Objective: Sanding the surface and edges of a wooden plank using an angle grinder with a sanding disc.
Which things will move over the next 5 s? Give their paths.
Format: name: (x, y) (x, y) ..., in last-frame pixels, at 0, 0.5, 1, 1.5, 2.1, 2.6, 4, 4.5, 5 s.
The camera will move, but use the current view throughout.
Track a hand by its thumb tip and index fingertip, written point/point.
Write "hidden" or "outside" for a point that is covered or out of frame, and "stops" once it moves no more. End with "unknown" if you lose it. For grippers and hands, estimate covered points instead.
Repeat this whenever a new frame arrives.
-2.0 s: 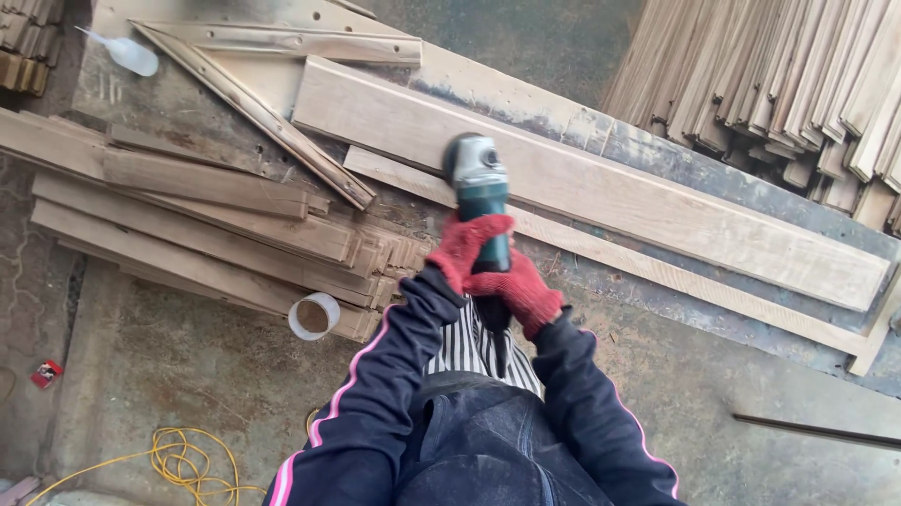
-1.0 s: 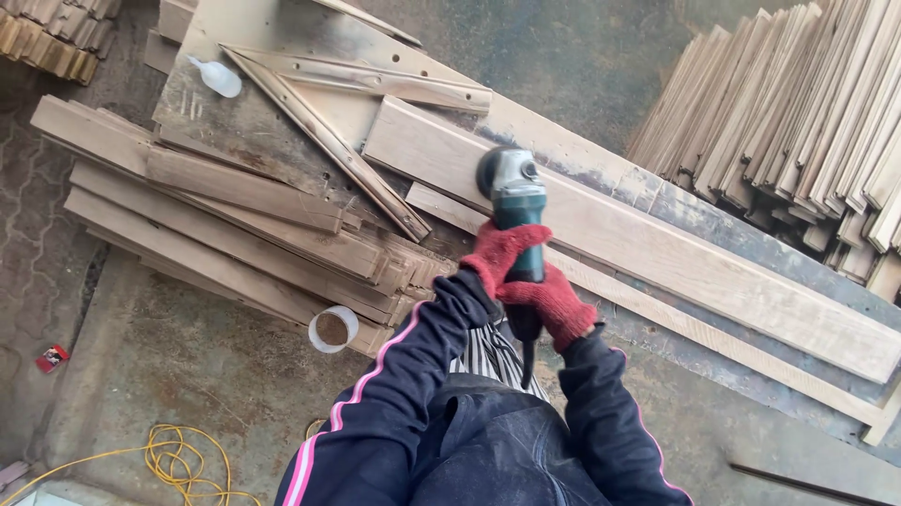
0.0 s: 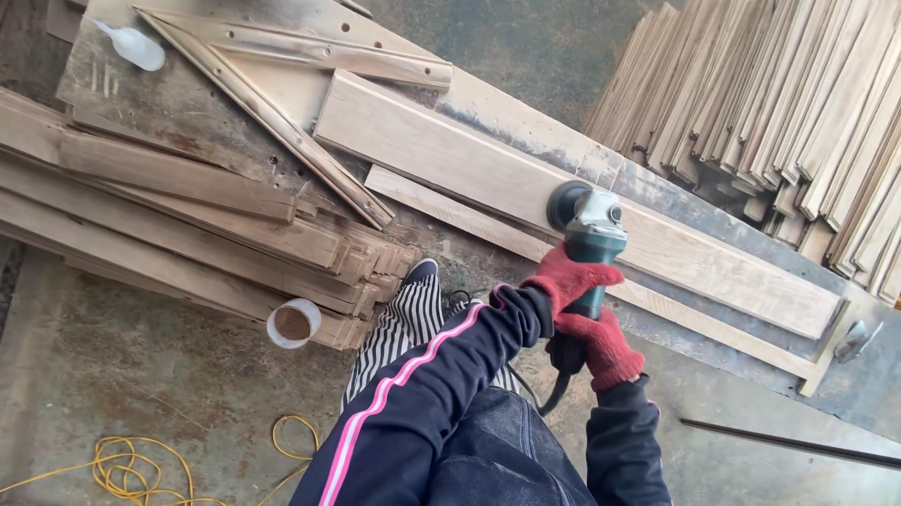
teal angle grinder: (591, 250) (445, 180) (450, 151) (577, 226) (434, 154) (443, 164) (389, 165) (410, 168) (370, 159)
left hand: (619, 276)/(595, 252) (475, 191)/(455, 182) (485, 165)/(465, 159) (607, 251)/(582, 231) (470, 162)/(450, 156) (480, 176)/(459, 170) (425, 170)/(405, 165) (449, 176)/(431, 170) (409, 150)/(390, 145)
right hand: (539, 323)/(553, 311) (424, 269)/(439, 247) (426, 244)/(443, 224) (528, 304)/(536, 287) (422, 247)/(433, 229) (426, 253)/(435, 235) (389, 259)/(400, 238) (403, 264)/(413, 244) (381, 244)/(389, 219)

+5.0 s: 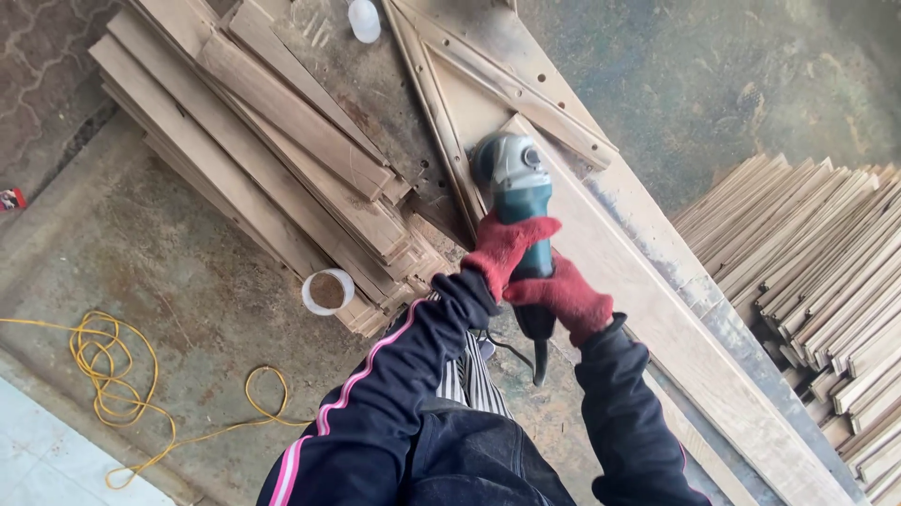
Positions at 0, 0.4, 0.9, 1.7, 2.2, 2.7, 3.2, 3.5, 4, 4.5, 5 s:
teal angle grinder: (522, 207) (522, 200) (514, 204) (526, 190) (550, 178) (561, 212) (702, 394) (635, 326) (677, 349) (734, 428) (685, 379)
left hand: (562, 216)/(537, 198) (560, 212)/(535, 197) (555, 212)/(528, 201) (564, 209)/(539, 195) (580, 203)/(557, 188) (594, 235)/(571, 220) (719, 434)/(692, 399) (653, 359)/(633, 335) (677, 376)/(667, 351) (742, 464)/(719, 426) (698, 412)/(672, 376)
right hand: (504, 291)/(514, 268) (504, 286)/(515, 267) (506, 292)/(514, 266) (503, 280)/(515, 262) (509, 268)/(520, 258) (523, 298)/(536, 283) (637, 433)/(630, 416) (585, 388)/(584, 375) (621, 411)/(635, 394) (668, 469)/(682, 461) (632, 438)/(647, 424)

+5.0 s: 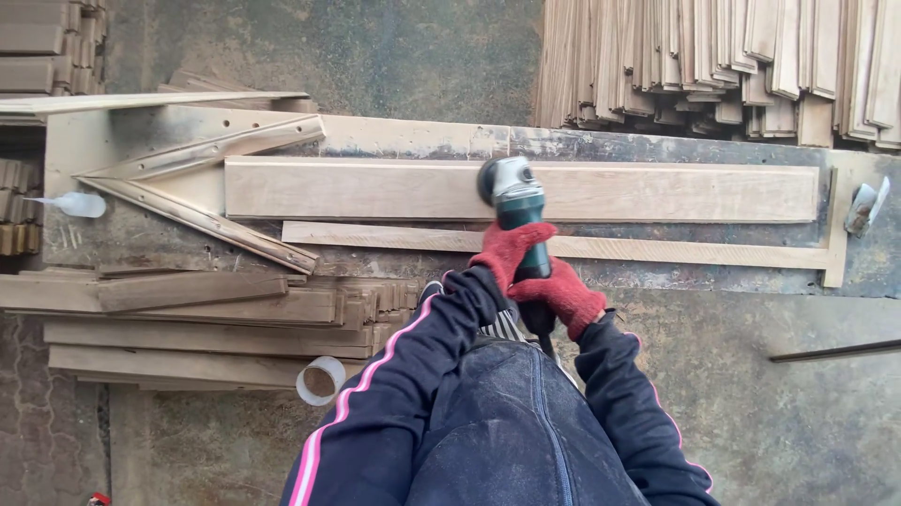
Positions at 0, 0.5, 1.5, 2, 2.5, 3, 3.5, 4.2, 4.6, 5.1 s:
teal angle grinder: (520, 215) (493, 219) (544, 232) (436, 236) (435, 230) (457, 221) (438, 222) (507, 194) (539, 213) (528, 208)
left hand: (553, 229)/(529, 219) (530, 232)/(506, 224) (575, 254)/(553, 237) (475, 246)/(454, 242) (469, 238)/(452, 233) (490, 233)/(471, 226) (472, 229)/(453, 228) (543, 210)/(518, 202) (564, 236)/(543, 217) (549, 233)/(524, 214)
right hand: (508, 296)/(522, 274) (487, 301)/(501, 276) (512, 309)/(527, 293) (438, 321)/(450, 289) (427, 313)/(440, 288) (442, 305)/(457, 281) (437, 305)/(449, 277) (489, 275)/(500, 258) (514, 281)/(525, 257) (506, 282)/(512, 258)

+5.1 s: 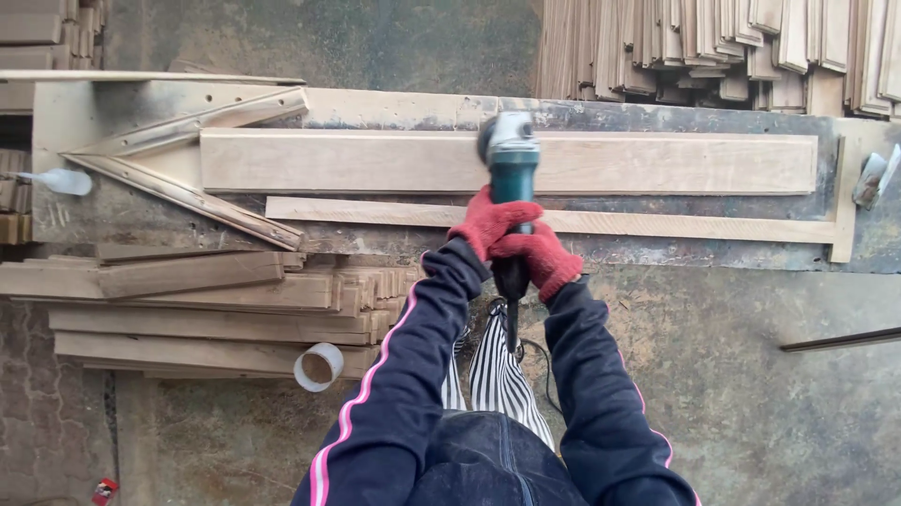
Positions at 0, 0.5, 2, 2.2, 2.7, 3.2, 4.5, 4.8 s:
teal angle grinder: (512, 180) (521, 187) (483, 177) (531, 179) (406, 204) (515, 198) (426, 202) (348, 206)
left hand: (535, 208)/(512, 190) (536, 221)/(515, 198) (515, 212)/(493, 190) (555, 221)/(531, 197) (428, 231)/(416, 209) (538, 235)/(519, 211) (457, 225)/(441, 208) (379, 223)/(362, 211)
right hand: (487, 255)/(494, 231) (479, 254)/(491, 234) (461, 251)/(470, 232) (492, 246)/(502, 229) (401, 273)/(409, 252) (479, 271)/(488, 253) (400, 276)/(411, 257) (334, 279)/(347, 259)

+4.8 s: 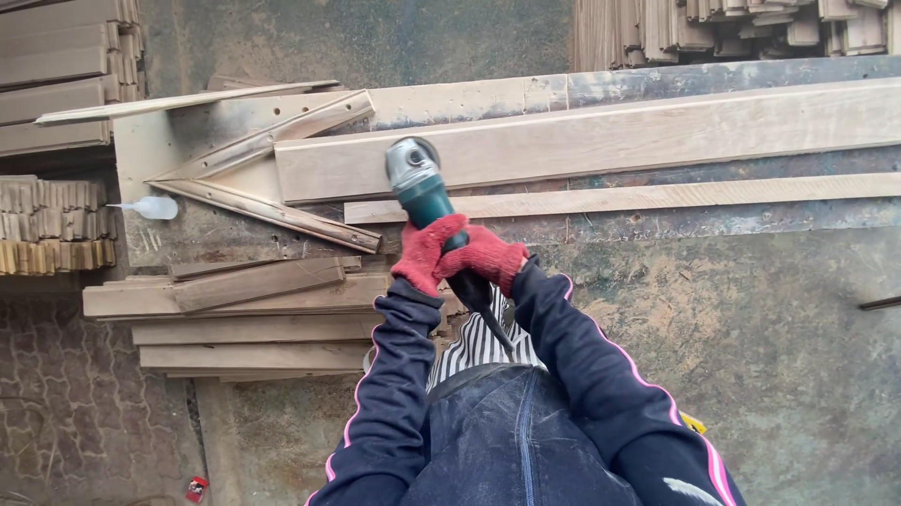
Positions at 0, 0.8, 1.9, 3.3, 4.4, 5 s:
teal angle grinder: (428, 205) (667, 159) (551, 161) (569, 173) (593, 155) (644, 159)
left hand: (454, 218)/(432, 208) (699, 191)/(656, 174) (577, 186)/(552, 173) (594, 194)/(568, 181) (626, 184)/(594, 170) (659, 185)/(627, 167)
right hand: (432, 279)/(439, 258) (648, 234)/(646, 213) (543, 239)/(545, 221) (563, 250)/(564, 229) (577, 234)/(578, 214) (612, 226)/(618, 205)

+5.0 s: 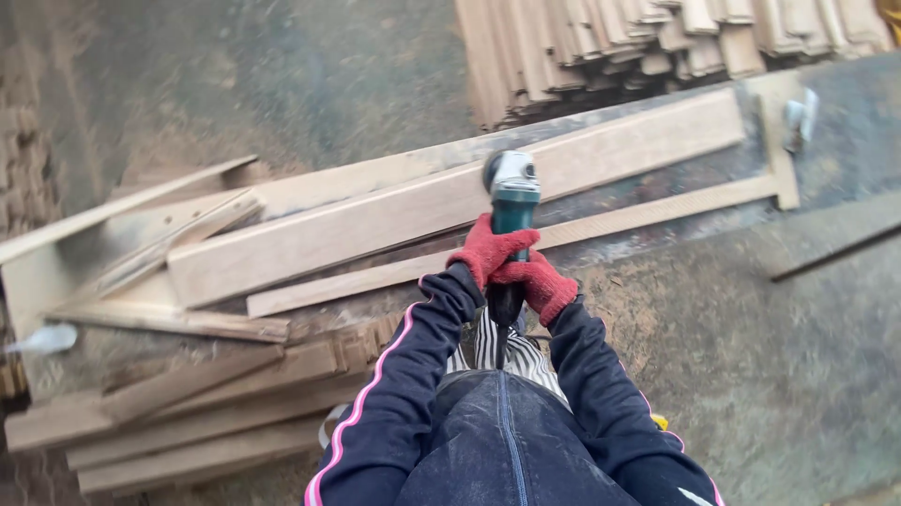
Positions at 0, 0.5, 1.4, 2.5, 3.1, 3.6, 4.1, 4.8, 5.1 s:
teal angle grinder: (511, 215) (797, 264) outside (888, 316) (683, 258) (676, 234) (651, 225) (641, 242) (611, 234)
wide pale wooden plank: (467, 197) (467, 197) (484, 155) outside (416, 226) (484, 206) (505, 205) (468, 220) (501, 206)
left hand: (531, 234)/(506, 219) (789, 313)/(771, 243) (467, 188)/(451, 164) outside/(425, 19) (463, 223)/(456, 232) (509, 233)/(499, 219) (474, 245)/(447, 204) (465, 249)/(443, 190) (470, 232)/(427, 182)
right hand: (491, 283)/(495, 261) (683, 323)/(700, 286) outside/(812, 482) (825, 379)/(813, 319) (689, 323)/(667, 283) (680, 288)/(646, 261) (656, 283)/(624, 259) (666, 303)/(631, 274) (631, 294)/(594, 266)

